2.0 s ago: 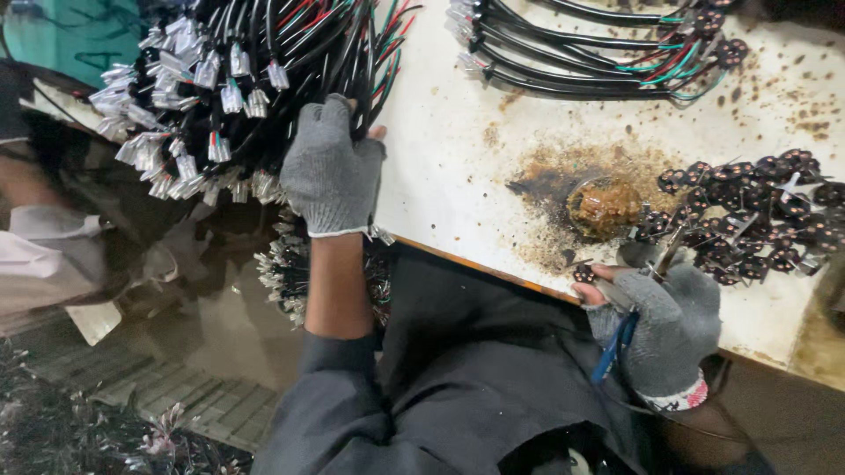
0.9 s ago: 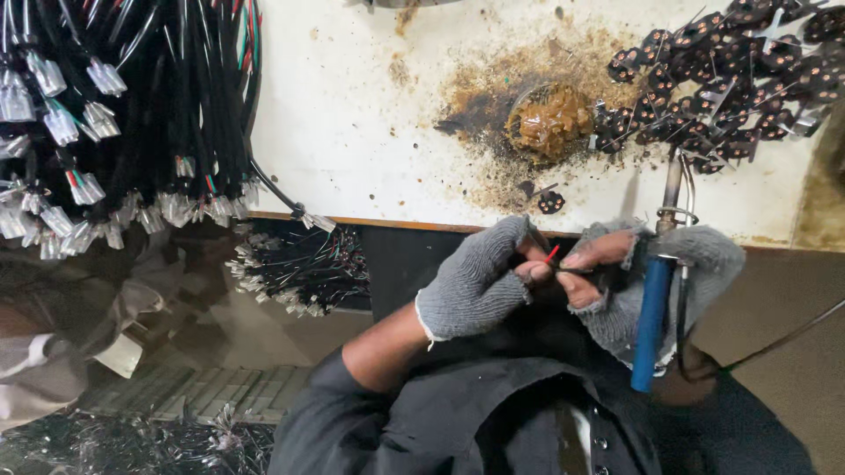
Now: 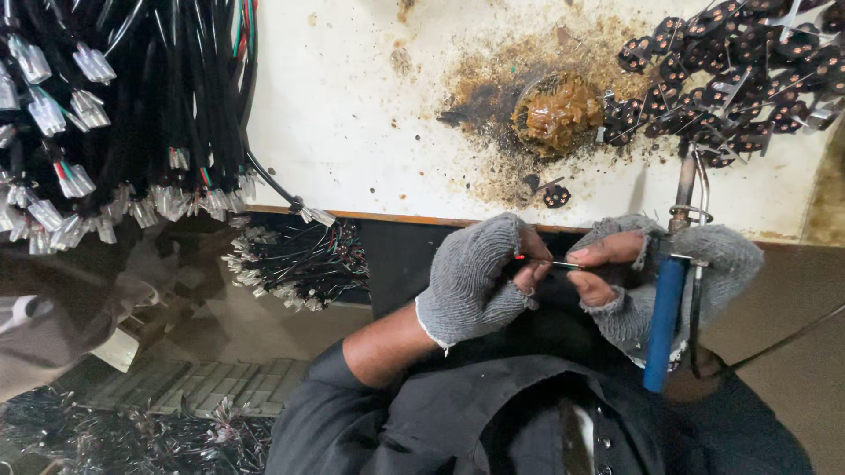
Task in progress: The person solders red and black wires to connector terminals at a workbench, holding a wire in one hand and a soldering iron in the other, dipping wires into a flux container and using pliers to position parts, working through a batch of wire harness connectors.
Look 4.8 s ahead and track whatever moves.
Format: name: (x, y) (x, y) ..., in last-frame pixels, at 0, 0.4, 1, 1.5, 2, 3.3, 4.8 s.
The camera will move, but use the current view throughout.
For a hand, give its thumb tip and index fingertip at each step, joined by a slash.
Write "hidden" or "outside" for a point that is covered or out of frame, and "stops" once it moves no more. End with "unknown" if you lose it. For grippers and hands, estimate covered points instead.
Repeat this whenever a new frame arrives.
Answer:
blue-handled soldering iron: (673, 264) (667, 263) (647, 223) (621, 223) (622, 272) (613, 282) (630, 293)
black cable with red and green wires: (531, 261) (528, 265) (494, 160) (497, 210) (525, 221) (536, 221) (535, 231)
left hand: (538, 266)/(536, 261) (548, 274)/(534, 267) (524, 160)/(502, 160) (525, 203)/(514, 196) (535, 236)/(529, 214) (538, 227)/(521, 213) (539, 244)/(525, 217)
right hand: (575, 284)/(582, 260) (572, 281)/(574, 260) (576, 197)/(588, 197) (556, 213)/(577, 215) (586, 282)/(611, 239) (589, 275)/(587, 256) (590, 285)/(605, 274)

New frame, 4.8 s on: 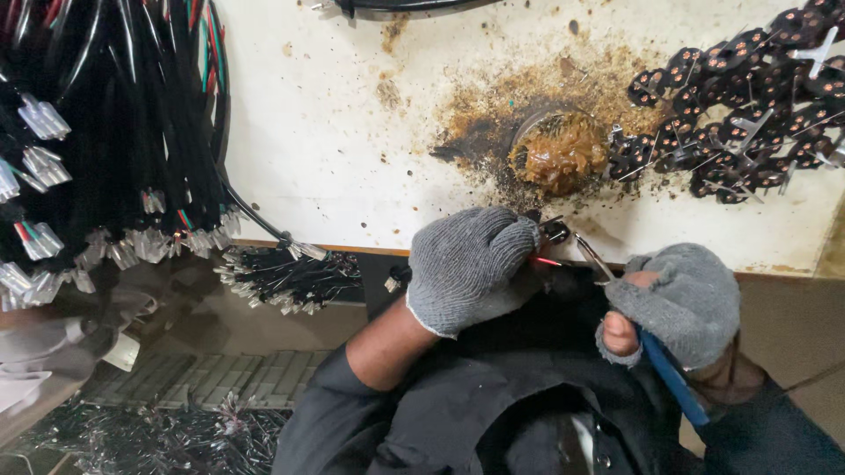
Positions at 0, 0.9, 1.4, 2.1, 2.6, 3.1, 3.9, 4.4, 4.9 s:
blue-handled soldering iron: (635, 323) (629, 309) (631, 311) (626, 312) (614, 311) (623, 307) (668, 273) (658, 268) (664, 263)
black cable with red and green wires: (536, 260) (541, 252) (540, 252) (543, 255) (543, 253) (543, 255) (544, 278) (558, 265) (551, 257)
left hand: (540, 272)/(526, 247) (545, 256)/(532, 236) (544, 266)/(532, 235) (542, 265)/(536, 238) (545, 263)/(535, 237) (541, 265)/(541, 233) (542, 281)/(534, 271) (551, 284)/(546, 268) (551, 274)/(544, 260)
right hand: (593, 314)/(609, 302) (593, 294)/(603, 283) (588, 291)/(601, 277) (586, 294)/(588, 276) (580, 296)/(593, 289) (591, 299)/(606, 285) (586, 295)/(600, 266) (665, 247)/(606, 250) (581, 259)/(667, 239)

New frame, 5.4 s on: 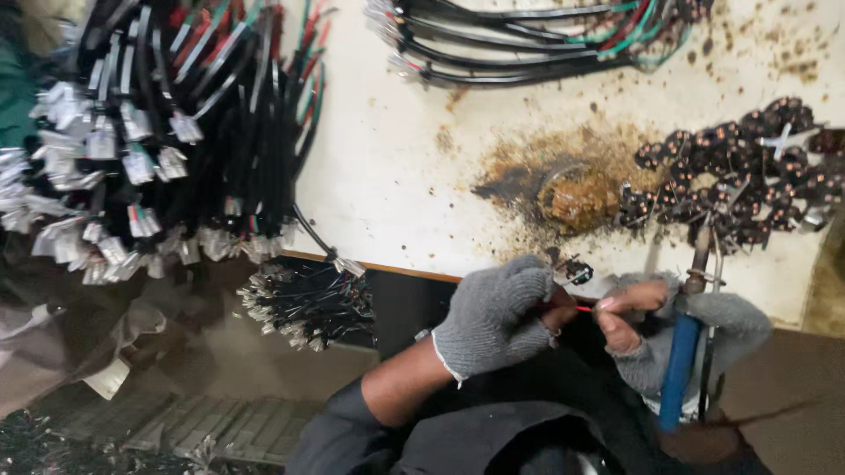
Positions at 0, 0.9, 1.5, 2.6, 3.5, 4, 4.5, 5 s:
blue-handled soldering iron: (688, 321) (667, 341) (680, 328) (687, 339) (682, 333) (674, 316) (665, 347) (615, 318)
black cable with red and green wires: (568, 306) (565, 320) (494, 213) (500, 212) (504, 210) (505, 205) (512, 328) (543, 296)
round black terminal plate: (578, 273) (579, 282) (522, 179) (517, 169) (527, 173) (527, 171) (555, 304) (560, 287)
left hand: (566, 319)/(555, 307) (565, 337)/(559, 320) (526, 219)/(508, 217) (524, 217)/(505, 215) (534, 216)/(517, 213) (533, 211)/(515, 209) (535, 360)/(515, 339) (551, 334)/(548, 307)
right hand: (612, 323)/(648, 297) (586, 334)/(593, 323) (603, 294)/(604, 291) (605, 313)/(614, 297) (601, 309)/(612, 298) (607, 292)/(620, 282) (592, 330)/(594, 299) (579, 305)/(583, 299)

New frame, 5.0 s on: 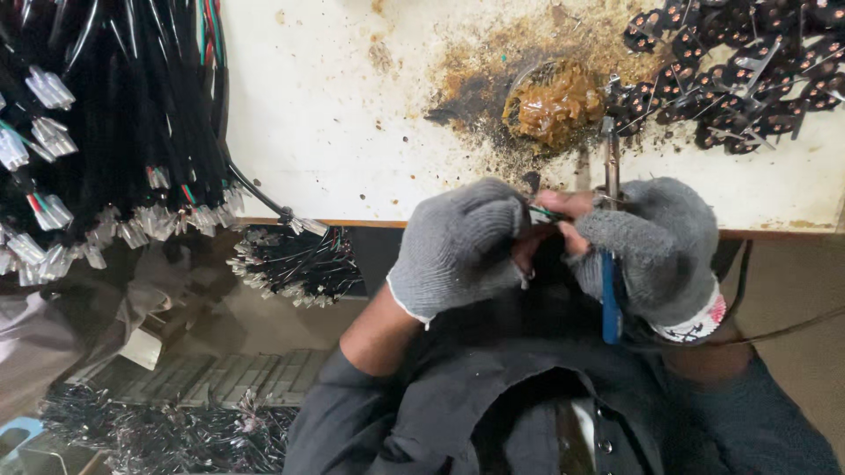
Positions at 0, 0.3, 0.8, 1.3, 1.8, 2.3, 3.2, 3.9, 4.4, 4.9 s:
blue-handled soldering iron: (611, 237) (629, 233) (621, 233) (625, 289) (615, 300) (624, 292) (620, 296) (684, 265) (705, 148) (651, 197)
black cable with red and green wires: (526, 224) (526, 211) (538, 212) (535, 215) (535, 215) (535, 213) (538, 213) (534, 211) (539, 205) (538, 205)
round black terminal plate: hidden hidden hidden hidden hidden hidden hidden hidden (637, 105) (606, 171)
left hand: (536, 266)/(529, 237) (531, 234)/(522, 215) (534, 227)/(529, 204) (543, 212)/(530, 207) (541, 226)/(532, 204) (541, 228)/(530, 208) (542, 236)/(531, 208) (541, 221)/(528, 210) (541, 229)/(531, 210) (541, 210)/(530, 206)
right hand: (570, 228)/(573, 221) (560, 234)/(584, 210) (569, 235)/(566, 196) (603, 280)/(611, 258) (590, 293)/(599, 304) (596, 287)/(602, 277) (593, 290)/(600, 284) (633, 250)/(650, 226) (680, 141)/(695, 120) (635, 208)/(636, 179)

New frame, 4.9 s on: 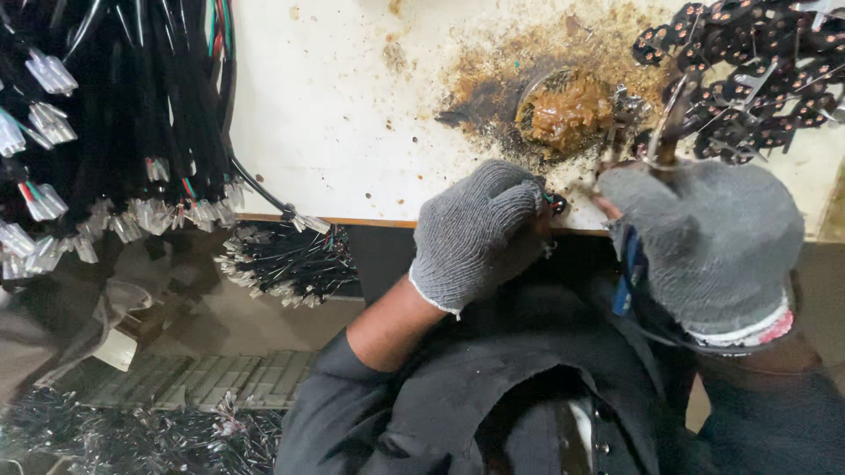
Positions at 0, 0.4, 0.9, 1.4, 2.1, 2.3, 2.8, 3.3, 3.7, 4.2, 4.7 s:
blue-handled soldering iron: (644, 205) (638, 256) (659, 233) (655, 235) (659, 217) (659, 223) (744, 266) (686, 264) (687, 299) (677, 266) (680, 262)
black cable with red and green wires: (541, 208) (542, 211) (486, 237) (519, 18) hidden hidden hidden hidden hidden hidden hidden
black cable with red and green wires: hidden hidden hidden hidden (216, 123) (200, 119) (522, 281) (554, 272) (536, 252) (512, 269) (526, 269)
round black terminal plate: (601, 178) (607, 188) (590, 187) (592, 175) (582, 194) (578, 198) stops
left hand: (544, 214)/(534, 209) (546, 216)/(536, 206) (475, 256)/(468, 213) (488, 110)/(510, 49) (247, 144)/(202, 130) (210, 112)/(196, 111) (472, 308)/(463, 285) (570, 292)/(555, 272) (542, 291)/(559, 265) (555, 280)/(522, 222) (551, 282)/(544, 266)
right hand: (629, 214)/(630, 186) (618, 255)/(613, 212) (596, 208)/(603, 196) (620, 196)/(621, 198) (577, 211)/(594, 194) (574, 200)/(591, 195) (602, 270)/(615, 245) (584, 276)/(571, 252) (600, 286)/(603, 269) (586, 277)/(585, 258) (583, 270)/(591, 259)

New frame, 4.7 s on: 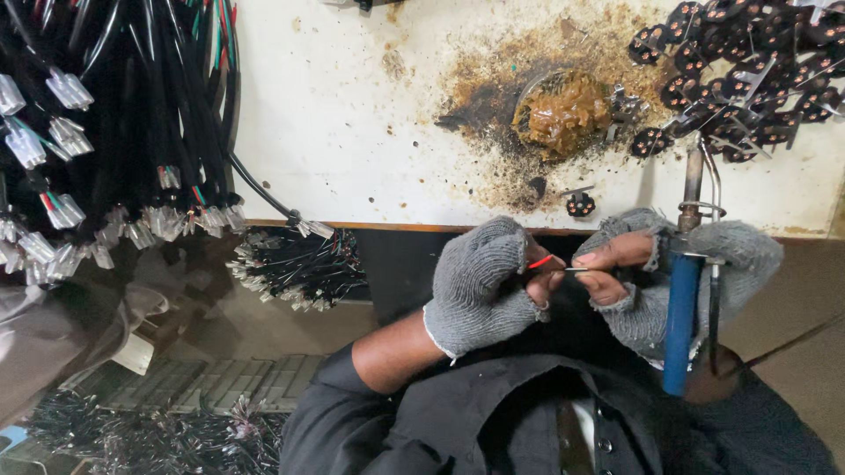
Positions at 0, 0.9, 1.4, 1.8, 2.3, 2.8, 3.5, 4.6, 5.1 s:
blue-handled soldering iron: (688, 261) (709, 224) (674, 231) (639, 238) (643, 282) (636, 297) (631, 289) (679, 264) (675, 226)
black cable with red and green wires: (531, 270) (484, 184) (499, 171) (500, 223) (543, 229) (550, 226) (552, 223) stops
round black terminal plate: (580, 205) (580, 205) (577, 208) (568, 211) (565, 212) (565, 210) stops
left hand: (555, 284)/(548, 268) (526, 189)/(501, 184) (534, 177)/(510, 167) (534, 239)/(523, 238) (550, 245)/(541, 221) (550, 234)/(537, 222) (555, 242)/(539, 224) (559, 243)/(540, 222) (556, 242)/(545, 214)
right hand: (589, 271)/(597, 260) (599, 228)/(629, 190) (590, 208)/(605, 202) (570, 227)/(585, 200) (600, 311)/(618, 256) (604, 287)/(600, 263) (616, 289)/(613, 271) (627, 264)/(639, 242) (579, 244)/(590, 217)

